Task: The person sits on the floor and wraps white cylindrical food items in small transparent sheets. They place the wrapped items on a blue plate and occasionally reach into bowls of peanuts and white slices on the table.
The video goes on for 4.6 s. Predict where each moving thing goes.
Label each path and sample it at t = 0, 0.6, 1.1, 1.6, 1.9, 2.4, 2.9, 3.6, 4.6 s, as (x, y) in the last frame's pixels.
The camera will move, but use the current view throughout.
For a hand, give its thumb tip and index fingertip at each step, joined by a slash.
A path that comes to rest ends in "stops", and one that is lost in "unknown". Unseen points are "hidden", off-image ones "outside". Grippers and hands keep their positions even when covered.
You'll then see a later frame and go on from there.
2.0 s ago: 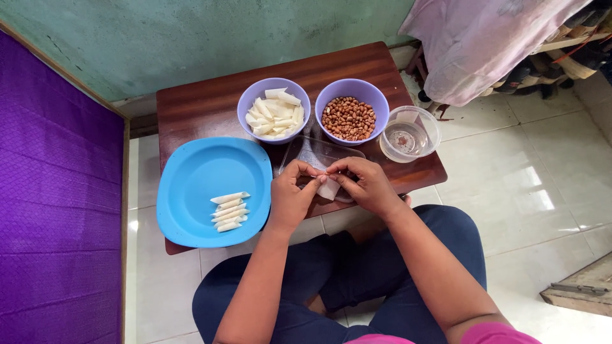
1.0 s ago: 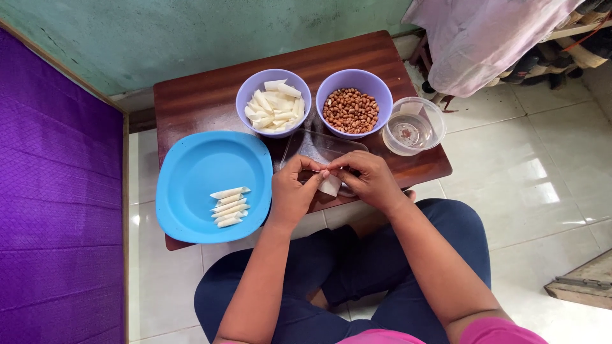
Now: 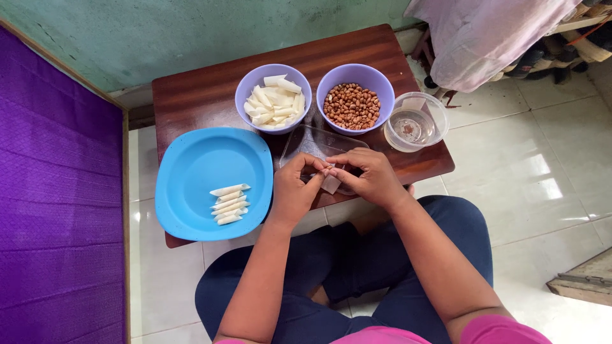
left hand: (328, 173)/(321, 173) (329, 174)/(322, 174) (324, 173)/(322, 174) (330, 176)/(326, 167) (331, 174)/(326, 167) (332, 173)/(331, 166) (330, 174)/(332, 167) (328, 167)/(325, 161) (327, 169)/(325, 167)

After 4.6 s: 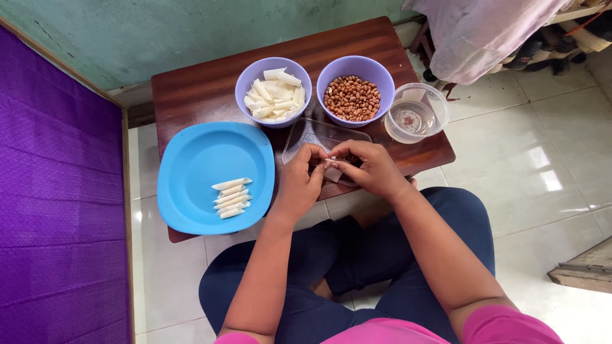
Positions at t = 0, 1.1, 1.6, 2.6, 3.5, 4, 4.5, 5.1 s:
left hand: (327, 162)/(326, 159) (329, 166)/(322, 168) (328, 165)/(322, 169) (330, 167)/(324, 174) (328, 171)/(326, 176) (329, 171)/(327, 177) (330, 170)/(325, 176) (333, 168)/(323, 169)

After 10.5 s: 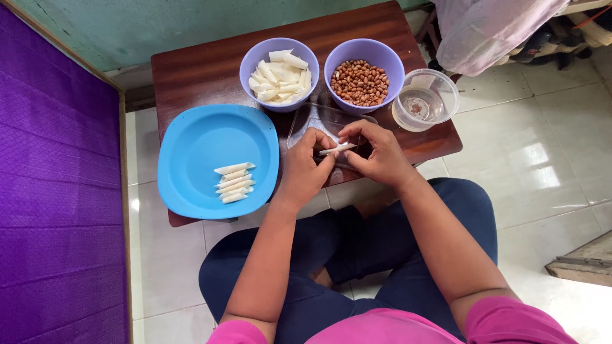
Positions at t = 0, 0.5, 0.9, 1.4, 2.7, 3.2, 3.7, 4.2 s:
left hand: (337, 155)/(326, 151) (335, 157)/(326, 152) (334, 156)/(326, 151) (333, 156)/(325, 151) (336, 155)/(329, 132) (336, 149)/(328, 133) (348, 159)/(343, 150) (346, 158)/(341, 153)
right hand: (343, 154)/(341, 138) (341, 153)/(341, 136) (338, 152)/(342, 134) (347, 143)/(344, 135) (340, 152)/(340, 150) (337, 156)/(338, 137) (334, 157)/(330, 143) (338, 155)/(333, 147)

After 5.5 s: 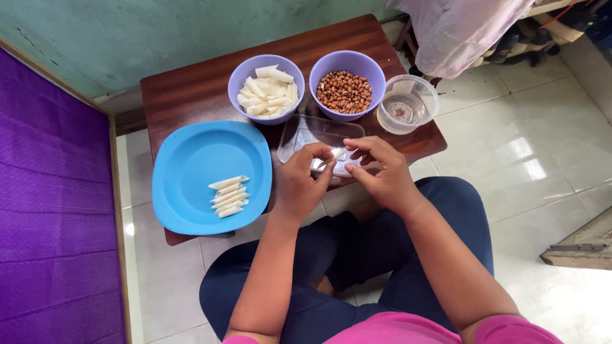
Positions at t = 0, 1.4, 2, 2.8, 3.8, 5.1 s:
thin white pastry wrapper: (332, 158) (344, 166) (346, 174) (349, 175) (351, 175) (282, 187)
left hand: (335, 162)/(330, 152) (343, 171)/(344, 167) (346, 176)/(345, 169) (343, 182)/(341, 165) (346, 181)/(343, 173) (270, 193)/(271, 186)
right hand: (347, 164)/(345, 140) (348, 171)/(348, 163) (347, 176)/(346, 168) (349, 183)/(348, 173) (348, 182)/(349, 173) (287, 189)/(286, 185)

